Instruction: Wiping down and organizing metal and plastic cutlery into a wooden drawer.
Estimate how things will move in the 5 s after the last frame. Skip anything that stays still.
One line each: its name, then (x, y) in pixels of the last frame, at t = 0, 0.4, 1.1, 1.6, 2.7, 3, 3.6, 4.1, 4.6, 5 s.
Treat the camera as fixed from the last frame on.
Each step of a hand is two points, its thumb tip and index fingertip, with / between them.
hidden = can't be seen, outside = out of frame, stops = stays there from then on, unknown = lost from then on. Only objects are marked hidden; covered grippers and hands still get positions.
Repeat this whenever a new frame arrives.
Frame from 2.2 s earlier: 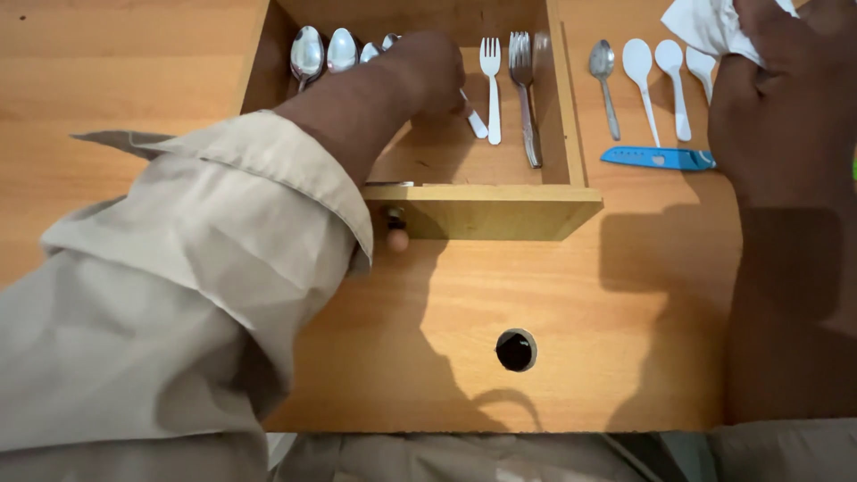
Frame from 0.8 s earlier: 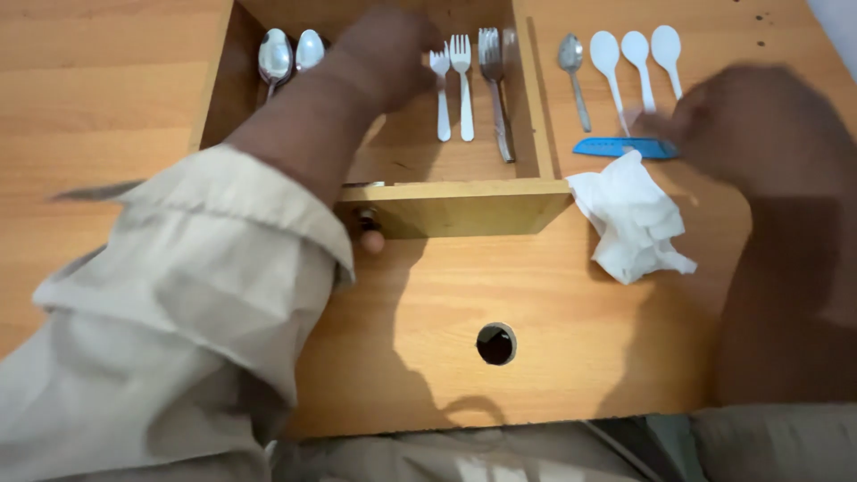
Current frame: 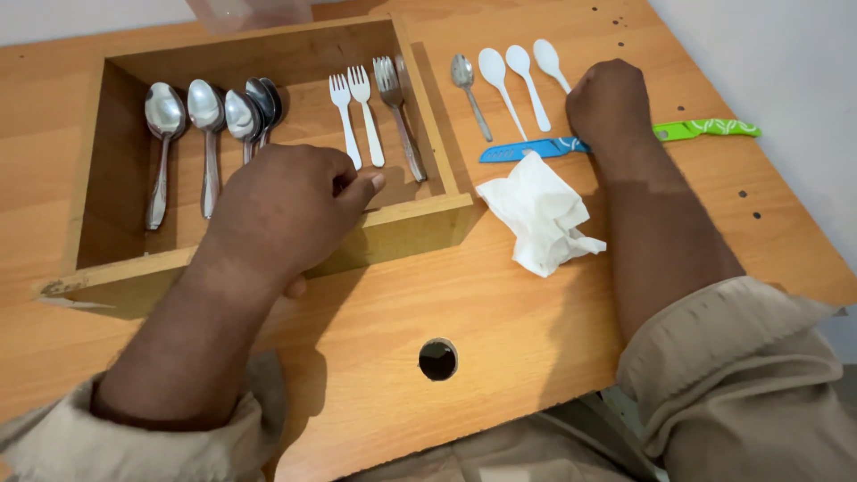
white paper tissue: (538, 213) (538, 213) (538, 213) (537, 219) (500, 186) (495, 185) stops
large white plastic spoon: (556, 72) (567, 39) (292, 102) (276, 64) (260, 56) (237, 61) (269, 89) (284, 68) (288, 86) (279, 77)
bunch of metal spoons: (252, 127) (252, 127) (252, 127) (252, 127) (252, 127) (252, 127) (253, 149) (257, 144) stops
left hand: (373, 174)/(331, 221) (372, 174)/(332, 213) (311, 92)/(338, 108) (284, 89)/(311, 100) (250, 85)/(287, 80) (236, 116)/(218, 112) (275, 136)/(244, 119) (289, 99)/(268, 103) (281, 116)/(251, 106) (285, 115)/(254, 109)
right hand: (594, 92)/(590, 109) (606, 70)/(597, 74) (442, 134)/(453, 131) (536, 209)/(525, 174) (517, 210)/(506, 176) (510, 206)/(501, 176) stops

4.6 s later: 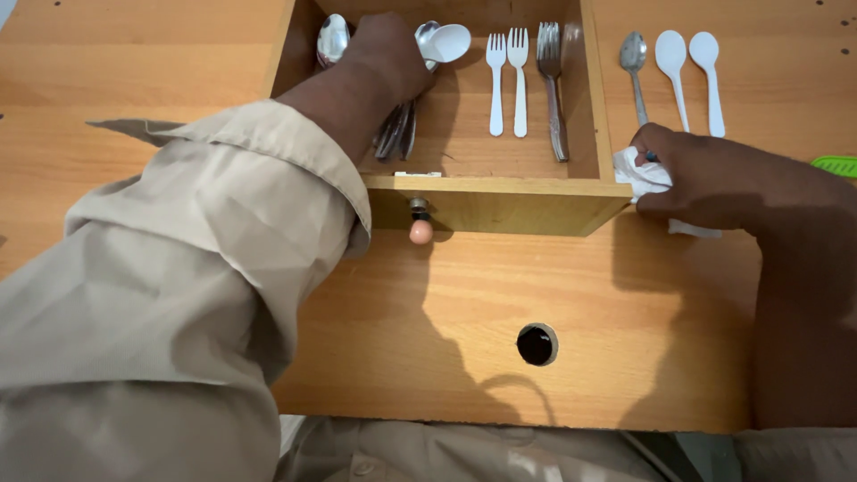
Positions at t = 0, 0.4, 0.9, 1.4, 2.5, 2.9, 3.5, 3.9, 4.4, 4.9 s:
large white plastic spoon: (443, 46) (436, 36) (451, 53) (440, 52) (547, 326) (481, 333) stops
bunch of metal spoons: (408, 96) (409, 97) (411, 90) (411, 92) (409, 87) (409, 87) (412, 87) (415, 81) (417, 82) (425, 66)
left hand: (429, 74)/(404, 61) (432, 74)/(405, 65) (409, 54)/(411, 48) (418, 72)/(404, 66) (465, 326)/(485, 342) (428, 165)/(425, 168) (411, 96)/(399, 65) (413, 78)/(406, 63) (422, 85)/(410, 70) (419, 68)/(424, 40)
right hand: (654, 203)/(645, 174) (652, 205)/(647, 177) (648, 203)/(645, 169) (648, 204)/(643, 171) (649, 214)/(640, 197) (640, 214)/(638, 190) (637, 224)/(647, 198) (630, 223)/(643, 198) (630, 221)/(646, 191) (627, 219)/(643, 187)

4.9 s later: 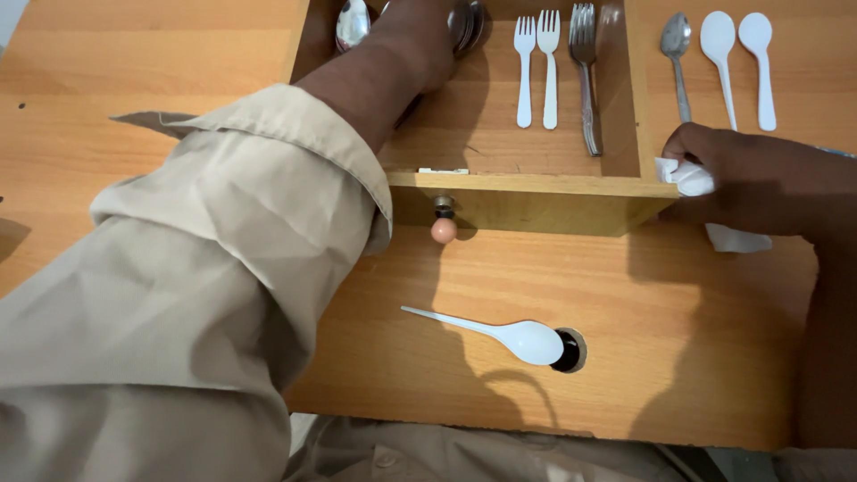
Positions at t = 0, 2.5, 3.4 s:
bunch of metal spoons: (449, 56) (409, 66) (410, 79)
left hand: (443, 58)/(448, 30) (387, 86)/(398, 54) (414, 68)/(413, 62)

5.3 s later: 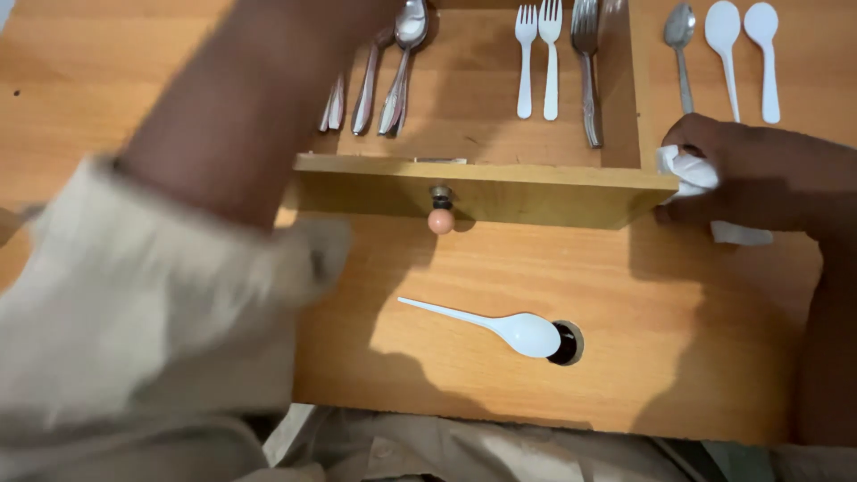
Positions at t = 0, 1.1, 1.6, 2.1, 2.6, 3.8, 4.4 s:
white paper tissue: (690, 173) (769, 24) (678, 47) (662, 54) (577, 119) (764, 265) (764, 265)
large white plastic spoon: (498, 325) (608, 52) (634, 58) (632, 65) (604, 24) (640, 6) (541, 6)
small white plastic spoon: (767, 56) (767, 56) (767, 56) (767, 56) (767, 56) (767, 56) (740, 34)
left hand: (511, 89)/(494, 96) (573, 82)/(595, 89) (602, 89)/(637, 87) (606, 90)/(631, 91) outside/(607, 24) (625, 55)/(651, 36) (555, 45)/(541, 34)
right hand: (662, 213)/(679, 172) (760, 52)/(785, 30) (702, 86)/(680, 32) (690, 95)/(670, 35) (586, 139)/(554, 107) (814, 166)/(801, 142) (674, 79)/(749, 75)

